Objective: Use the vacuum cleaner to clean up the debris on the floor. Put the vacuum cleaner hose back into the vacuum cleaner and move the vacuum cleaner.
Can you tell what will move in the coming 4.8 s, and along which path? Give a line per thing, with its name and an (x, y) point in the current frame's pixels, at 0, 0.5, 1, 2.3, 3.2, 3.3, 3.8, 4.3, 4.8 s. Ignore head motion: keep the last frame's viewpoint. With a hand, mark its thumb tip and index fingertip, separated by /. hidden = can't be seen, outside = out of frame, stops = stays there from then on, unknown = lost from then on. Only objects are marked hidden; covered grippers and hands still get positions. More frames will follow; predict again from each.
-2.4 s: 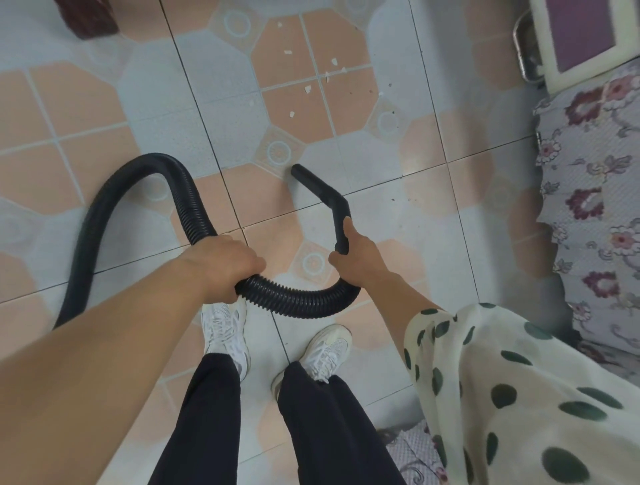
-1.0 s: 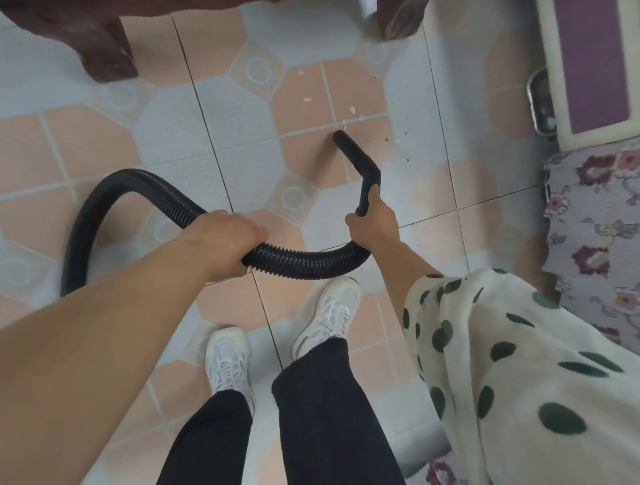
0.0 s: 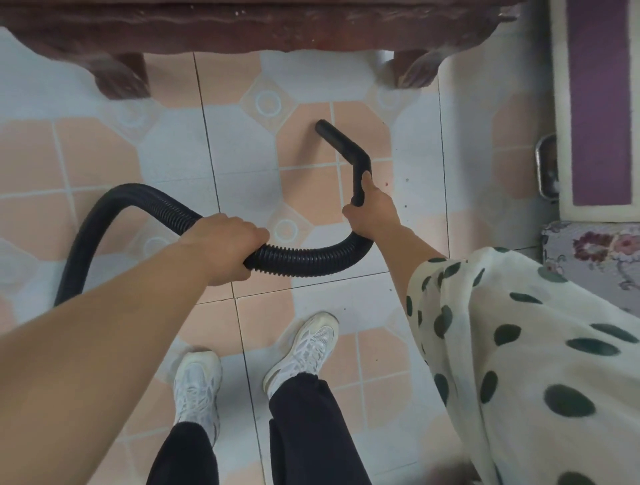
black ribbed vacuum hose: (265, 259) (297, 308) (319, 309) (352, 265) (276, 338) (238, 349) outside hidden hidden
left hand: (252, 259)/(256, 247) (287, 303)/(297, 296) (307, 307)/(315, 300) (346, 267)/(351, 258) (263, 344)/(268, 337) (220, 360)/(227, 351) unknown
right hand: (350, 207)/(368, 168) (386, 285)/(415, 257) (405, 287)/(433, 261) (431, 226)/(456, 198) (366, 297)/(385, 266) (341, 300)/(365, 263) (44, 365)/(174, 269) unknown

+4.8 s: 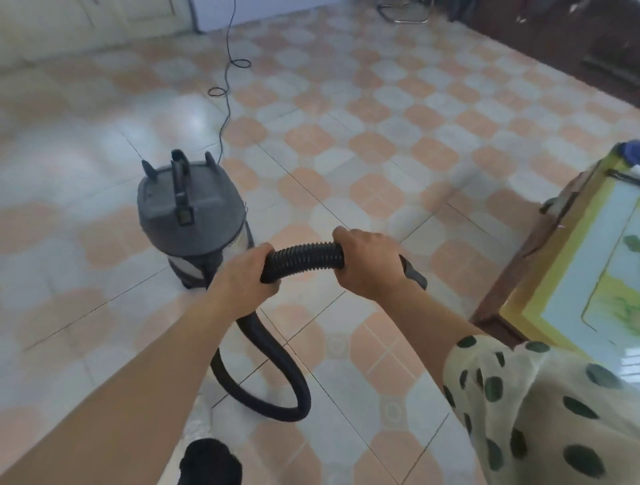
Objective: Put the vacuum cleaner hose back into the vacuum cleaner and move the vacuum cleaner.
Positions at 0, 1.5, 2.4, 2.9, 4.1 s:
black ribbed vacuum hose: (285, 262) (167, 241) (196, 238) (207, 193) (239, 151)
grey canister vacuum cleaner: (195, 220) (195, 220) (195, 220) (195, 220) (201, 238)
left hand: (278, 277)/(273, 264) (179, 216)/(183, 202) (179, 211)/(190, 202) (206, 160)/(215, 166) (176, 187)/(180, 183)
right hand: (340, 256)/(342, 247) (211, 209)/(208, 202) (231, 203)/(222, 193) (227, 158)/(216, 145) (240, 157)/(244, 153)

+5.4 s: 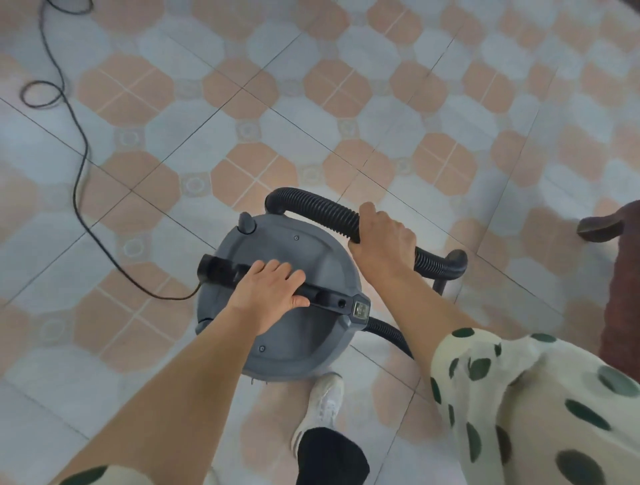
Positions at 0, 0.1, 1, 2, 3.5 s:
black ribbed vacuum hose: (350, 224) (347, 182) outside outside outside
grey canister vacuum cleaner: (280, 297) (282, 261) (209, 18) outside outside
left hand: (304, 297)/(286, 283) (307, 257)/(288, 248) outside outside outside
right hand: (356, 232)/(366, 217) (352, 190)/(361, 174) outside outside outside

